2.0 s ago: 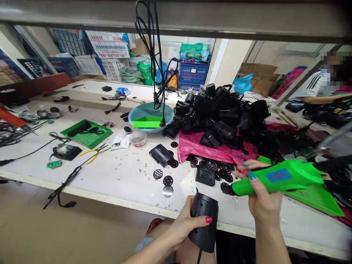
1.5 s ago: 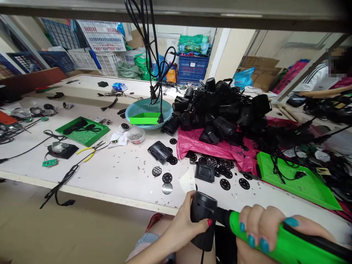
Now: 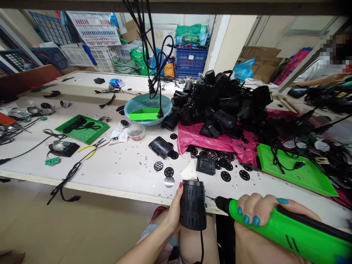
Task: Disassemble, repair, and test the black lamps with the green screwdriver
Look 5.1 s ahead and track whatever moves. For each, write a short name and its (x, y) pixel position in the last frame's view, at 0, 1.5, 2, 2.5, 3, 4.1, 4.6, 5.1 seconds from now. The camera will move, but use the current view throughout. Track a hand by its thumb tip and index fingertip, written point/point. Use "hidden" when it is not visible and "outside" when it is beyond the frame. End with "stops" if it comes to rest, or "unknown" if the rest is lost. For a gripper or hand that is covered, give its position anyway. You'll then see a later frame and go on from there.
green electric screwdriver: (291, 232) (296, 238) (293, 238) (285, 252) (275, 252) (267, 147) (265, 127) (265, 127)
black lamp housing body: (193, 205) (189, 203) (189, 201) (189, 197) (192, 200) (198, 188) (196, 194) (190, 199)
left hand: (182, 183)/(197, 185) (173, 188)/(191, 177) (171, 186)/(194, 174) (178, 180)/(200, 183) (181, 183)/(203, 183) (200, 190)/(193, 173) (192, 181)/(194, 173) (187, 178)/(198, 181)
right hand: (305, 226)/(270, 223) (319, 250)/(283, 215) (319, 257)/(253, 206) (288, 247)/(259, 239) (279, 235)/(261, 230) unknown

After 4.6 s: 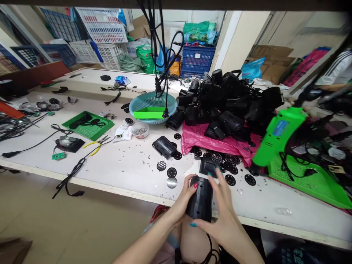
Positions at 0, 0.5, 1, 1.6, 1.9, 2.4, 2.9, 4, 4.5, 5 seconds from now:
black lamp housing body: (199, 198) (193, 202) (193, 202) (196, 208) (195, 209) (194, 207) (193, 208) (196, 211) (195, 203) (194, 198)
black lamp half-shell cover: (202, 199) (203, 205) (237, 199) stops
LED module with power cord: hidden hidden (193, 201) (196, 206) (195, 208) (194, 205) (193, 205) (197, 209) (196, 202) (194, 196)
left hand: (196, 184)/(197, 176) (190, 181)/(201, 184) (183, 180)/(199, 182) (187, 184)/(201, 182) (186, 186)/(200, 185) (188, 185)/(201, 190) (199, 212)/(198, 193) (197, 206)/(200, 193) (194, 193)/(199, 190) (198, 226)/(197, 192)
right hand: (202, 215)/(210, 179) (201, 220)/(200, 182) (228, 202)/(239, 182) (212, 217)/(207, 214) (211, 218)/(202, 214) (208, 212)/(201, 213) (207, 214)/(200, 217) (210, 218)/(205, 217) (214, 218)/(208, 207) (211, 225)/(211, 210)

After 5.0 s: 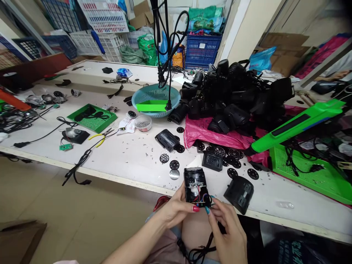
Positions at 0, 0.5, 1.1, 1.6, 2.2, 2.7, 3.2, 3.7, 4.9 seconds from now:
black lamp housing body: (196, 188) (195, 189) (196, 188) (201, 195) (202, 197) (201, 197) (201, 197) (206, 193) (171, 177)
LED module with power cord: (196, 186) (195, 188) (196, 192) (200, 210) (198, 211) (199, 210) (199, 209) (205, 207) (205, 188)
left hand: (199, 213)/(199, 183) (191, 201)/(197, 178) (198, 196)/(195, 174) (199, 222)/(203, 184) (196, 226)/(203, 183) (192, 222)/(202, 191) (191, 221)/(201, 195) (204, 221)/(208, 186) (167, 169)/(172, 167)
right hand: (212, 213)/(212, 200) (210, 215)/(208, 199) (215, 215)/(212, 203) (214, 201)/(212, 201) (209, 205)/(208, 209) (206, 200)/(205, 202) (207, 199)/(204, 202) (212, 198)/(212, 200) (216, 193)/(213, 192)

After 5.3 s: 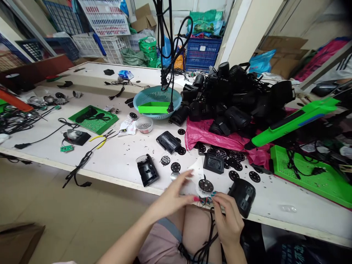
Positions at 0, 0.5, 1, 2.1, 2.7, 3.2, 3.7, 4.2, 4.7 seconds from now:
green electric screwdriver: (293, 123) (283, 123) (291, 204) (285, 209) (290, 196) (292, 124) stops
LED module with power cord: (205, 191) (202, 191) (206, 196) (206, 195) (206, 197) (205, 196) (206, 195) (202, 200) (203, 200)
black perforated pattern disc: (206, 186) (202, 190) (207, 194) (206, 193) (208, 195) (207, 193) (211, 195) (220, 194) (219, 195)
left hand: (195, 196)/(194, 176) (211, 202)/(209, 187) (209, 207)/(211, 192) (208, 205)/(207, 194) (207, 194)/(210, 192) (206, 193)/(209, 190) (211, 198)/(209, 189) (197, 186)/(209, 198) (198, 185)/(210, 198)
right hand: (216, 202)/(211, 200) (275, 128)/(272, 122) (270, 186)/(245, 184) (294, 222)/(253, 186) (324, 214)/(267, 172) (216, 195)/(218, 189) (212, 197)/(213, 192) (220, 195)/(223, 192) (219, 196)/(222, 193)

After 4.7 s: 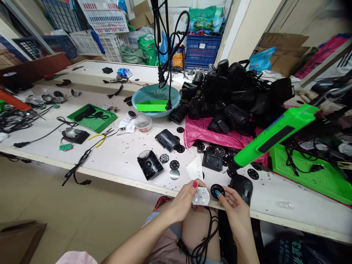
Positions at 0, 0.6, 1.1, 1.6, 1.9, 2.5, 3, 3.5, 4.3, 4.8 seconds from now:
LED module with power cord: (201, 197) (201, 195) (201, 177) (210, 174) (227, 180) (226, 185) (210, 174) (206, 177) stops
black rectangular holder block: (212, 161) (212, 161) (212, 161) (212, 161) (213, 161) (199, 174) (202, 178) stops
left hand: (196, 182)/(208, 195) (199, 184)/(207, 194) (212, 180)/(205, 177) (214, 162)/(205, 171) (211, 169)/(214, 151) (194, 181)/(203, 165) (199, 186)/(209, 169) (200, 187)/(205, 168) stops
right hand: (217, 193)/(220, 189) (216, 193)/(218, 190) (225, 192)/(226, 187) (214, 180)/(214, 171) (229, 185)/(232, 180) (238, 186)/(229, 180) (210, 178)/(210, 172) (211, 184)/(203, 168) (207, 176)/(202, 172) (209, 176)/(204, 171)

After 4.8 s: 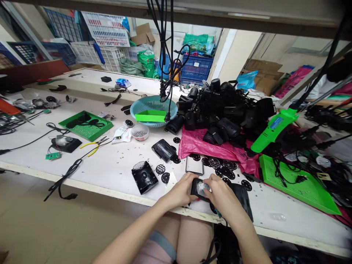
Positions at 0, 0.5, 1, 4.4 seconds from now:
left hand: (198, 200)/(202, 179) (197, 199)/(202, 180) (195, 197)/(204, 178) (208, 193)/(211, 182)

